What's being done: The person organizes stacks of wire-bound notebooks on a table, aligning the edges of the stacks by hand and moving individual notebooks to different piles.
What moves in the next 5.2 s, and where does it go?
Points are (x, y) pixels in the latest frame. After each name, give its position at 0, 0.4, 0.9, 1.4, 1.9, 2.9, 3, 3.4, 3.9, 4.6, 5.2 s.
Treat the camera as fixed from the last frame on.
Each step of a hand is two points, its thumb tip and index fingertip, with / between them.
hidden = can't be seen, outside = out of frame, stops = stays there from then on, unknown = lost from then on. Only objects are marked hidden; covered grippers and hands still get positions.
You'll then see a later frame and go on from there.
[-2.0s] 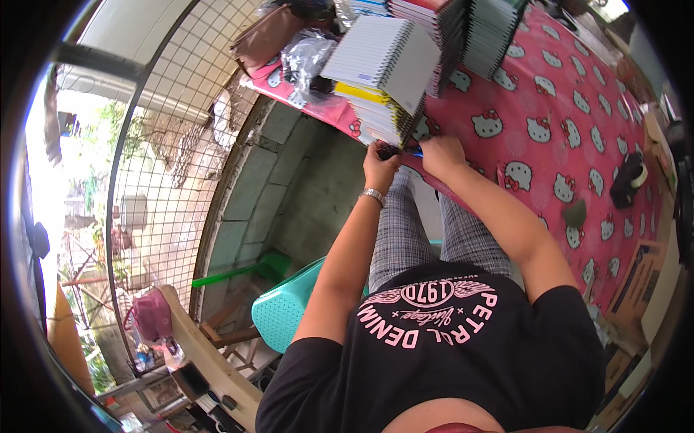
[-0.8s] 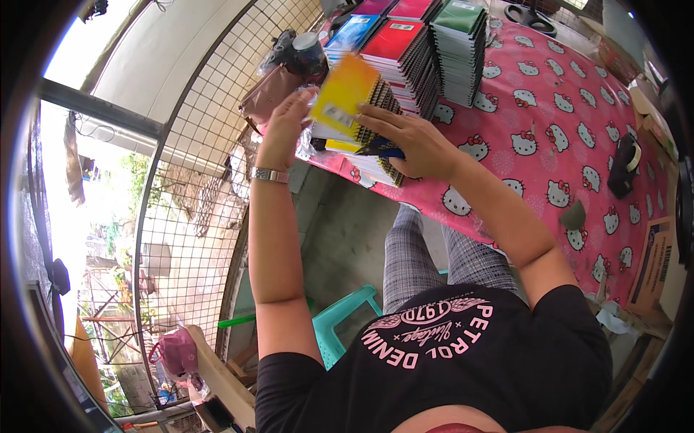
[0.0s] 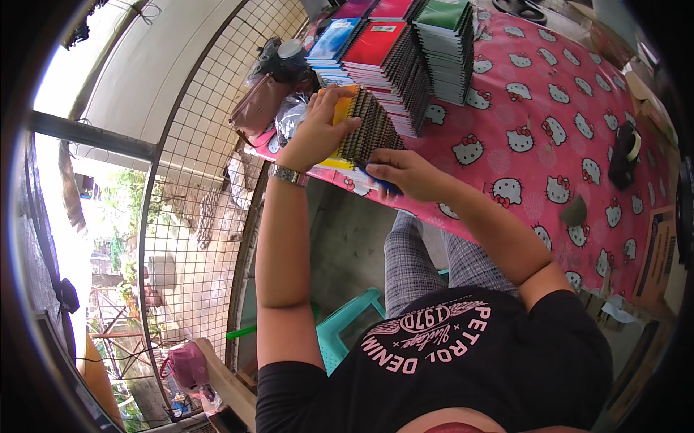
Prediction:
blue-handled cutting pliers: (378, 178) (379, 159) (384, 162) (389, 166) (392, 162) (390, 164) (391, 178) (392, 180) (393, 172) (390, 175) (389, 176)
left hand: (357, 120)/(351, 91) (356, 135)/(350, 93) (357, 139)/(349, 94) (360, 145)/(351, 88) (358, 146)/(352, 88) (355, 147)/(348, 89) (353, 149)/(345, 91) (352, 148)/(345, 90) (352, 146)/(344, 90) (379, 148)/(391, 97) (360, 143)/(381, 108)
right hand: (368, 181)/(368, 178) (376, 175)/(377, 149) (375, 171)/(379, 154) (382, 184)/(382, 154) (386, 177)/(385, 158) (381, 177)/(382, 168) (381, 182)/(381, 177) (383, 185)/(382, 178) (387, 182)/(384, 169) (390, 192)/(387, 165) (382, 190)/(376, 180)

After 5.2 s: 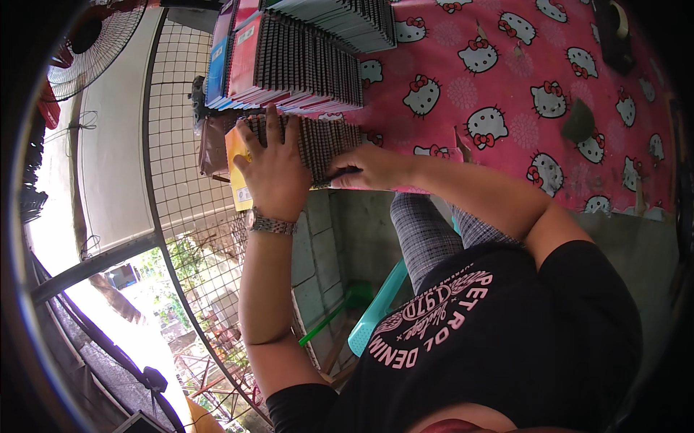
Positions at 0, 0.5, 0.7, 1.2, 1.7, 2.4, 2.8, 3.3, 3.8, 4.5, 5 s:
blue-handled cutting pliers: (342, 173) (343, 177) (346, 178) (347, 178) (350, 173) (351, 176) (356, 174) (359, 174) (361, 171) stops
left hand: (292, 162)/(290, 117) (306, 173)/(294, 113) (310, 173)/(296, 112) (319, 172)/(307, 120) (324, 171)/(313, 121) (330, 172)/(321, 124) (338, 169)/(325, 123) (343, 161)/(331, 123) (343, 155)/(333, 122) (345, 163)/(335, 122) (345, 151)/(336, 124)
right hand: (338, 193)/(332, 181) (341, 193)/(339, 186) (343, 189)/(339, 174) (344, 183)/(342, 169) (348, 187)/(345, 177) (352, 179)/(350, 169) (360, 181)/(352, 168) (361, 180)/(355, 165) (363, 178)/(352, 161) (362, 181)/(357, 167) (368, 181)/(362, 166)

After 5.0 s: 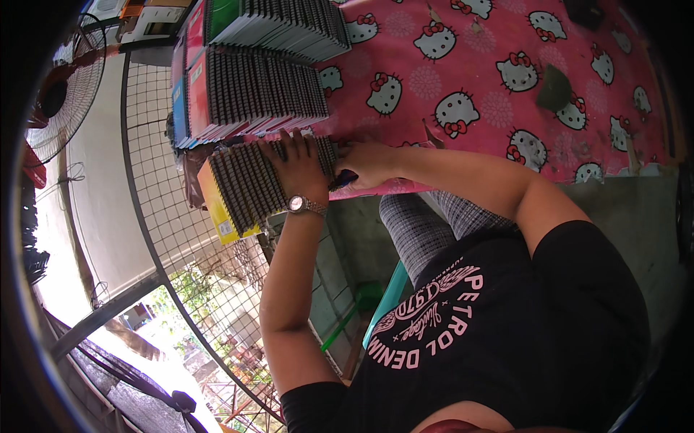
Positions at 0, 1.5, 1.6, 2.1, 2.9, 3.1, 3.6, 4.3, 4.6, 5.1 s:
left hand: (319, 163)/(305, 137) (326, 165)/(314, 140) (325, 165)/(314, 140) (324, 167)/(316, 144) (329, 164)/(320, 137) (328, 167)/(318, 138) (331, 164)/(322, 138) (335, 166)/(324, 138) (332, 164)/(325, 139) (223, 283)/(220, 266)
right hand: (347, 188)/(339, 174) (358, 194)/(341, 175) (357, 194)/(341, 176) (353, 190)/(343, 175) (358, 189)/(346, 177) (350, 191)/(346, 182) (358, 188)/(351, 174) (360, 184)/(349, 178) (353, 182)/(348, 175) (368, 165)/(362, 153)

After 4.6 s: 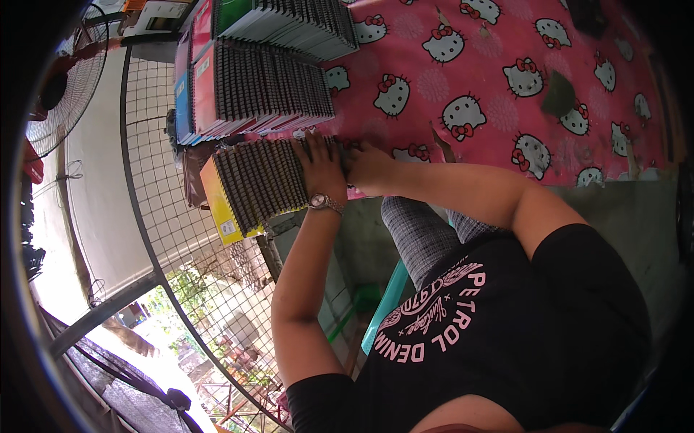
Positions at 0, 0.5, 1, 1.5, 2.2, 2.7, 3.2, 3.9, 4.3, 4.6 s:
blue-handled cutting pliers: (357, 182) (360, 181) (396, 121) (396, 121) (396, 121) (396, 121) (396, 121) (396, 121) (396, 121) (383, 120)
stack of yellow spiral notebooks: (270, 180) (270, 180) (277, 165) (301, 153) (300, 148) (292, 179) (295, 160) (298, 165) (304, 159) (297, 155)
yellow spiral notebook: (218, 199) (218, 199) (218, 199) (248, 183) (254, 171) (234, 213) (241, 194) (242, 192) (231, 194) (243, 179)
left hand: (336, 165)/(329, 139) (225, 285)/(223, 267) (285, 198)/(295, 172) (304, 191)/(307, 167) (334, 190)/(346, 170) (225, 208)/(229, 174) (236, 201)/(228, 174) (236, 198)/(229, 173) (228, 207)/(227, 178) (234, 197)/(224, 174)
right hand: (356, 183)/(351, 177) (373, 167)/(366, 154) (330, 166)/(323, 149) (348, 118)/(342, 117) (338, 95)/(328, 111) (214, 161)/(226, 118) (237, 104)/(250, 106) (224, 106)/(232, 94) (222, 214)/(209, 169) (371, 102)/(362, 77)

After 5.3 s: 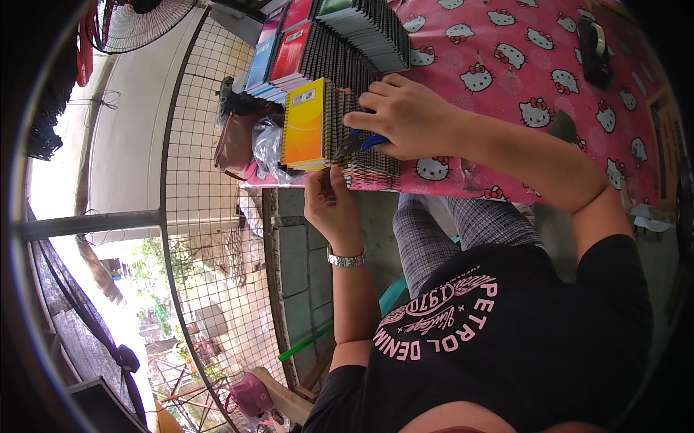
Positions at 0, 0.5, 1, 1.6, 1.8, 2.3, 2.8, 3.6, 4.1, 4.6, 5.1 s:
blue-handled cutting pliers: (364, 142) (348, 150) (351, 153) (358, 157) (363, 153) (368, 158) (379, 147) (381, 152) (380, 153) (378, 157) (380, 159)
left hand: (334, 168)/(332, 174) (329, 171)/(328, 167) (336, 172)/(334, 172) (335, 177)/(337, 174) (330, 181)/(333, 177) (347, 179)/(343, 177) (341, 182)/(341, 177) (359, 175)/(354, 176) stops
right hand: (380, 142)/(355, 122) (378, 137)/(367, 132) (375, 135)/(366, 132) (375, 145)/(371, 139) (381, 139)/(380, 135) (383, 144)/(375, 139) (390, 137)/(383, 132) (390, 139)/(384, 134) (389, 141)/(383, 137) (390, 149)/(388, 146) (394, 153)/(392, 149)

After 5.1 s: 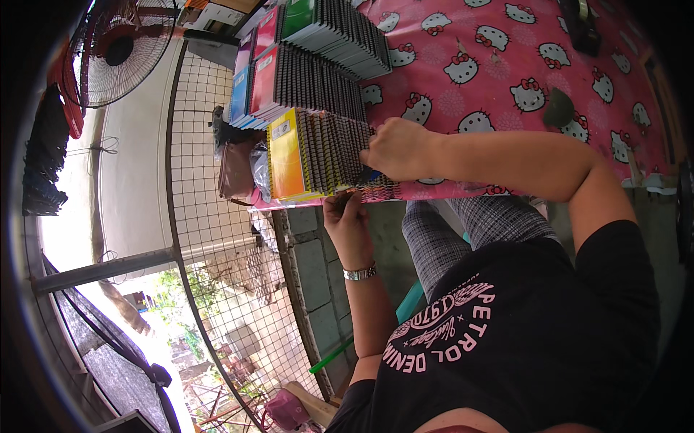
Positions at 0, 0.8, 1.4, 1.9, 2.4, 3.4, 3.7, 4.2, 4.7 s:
blue-handled cutting pliers: (370, 175) (375, 177) (376, 177) (377, 176) (380, 177) (386, 178) (397, 171) (402, 168) (402, 168)
left hand: (354, 194)/(346, 193) (363, 192)/(352, 191) (364, 193)/(351, 190) (368, 192)/(355, 189) (371, 191)/(358, 188) (375, 191)/(364, 189) stops
right hand: (386, 164)/(384, 160) (387, 161)/(382, 157) (391, 167)/(392, 164) (388, 165)/(386, 161) (392, 166)/(390, 161) (399, 169)/(395, 162) (404, 162)/(398, 155) (411, 163)/(405, 155) (410, 162)/(405, 156)

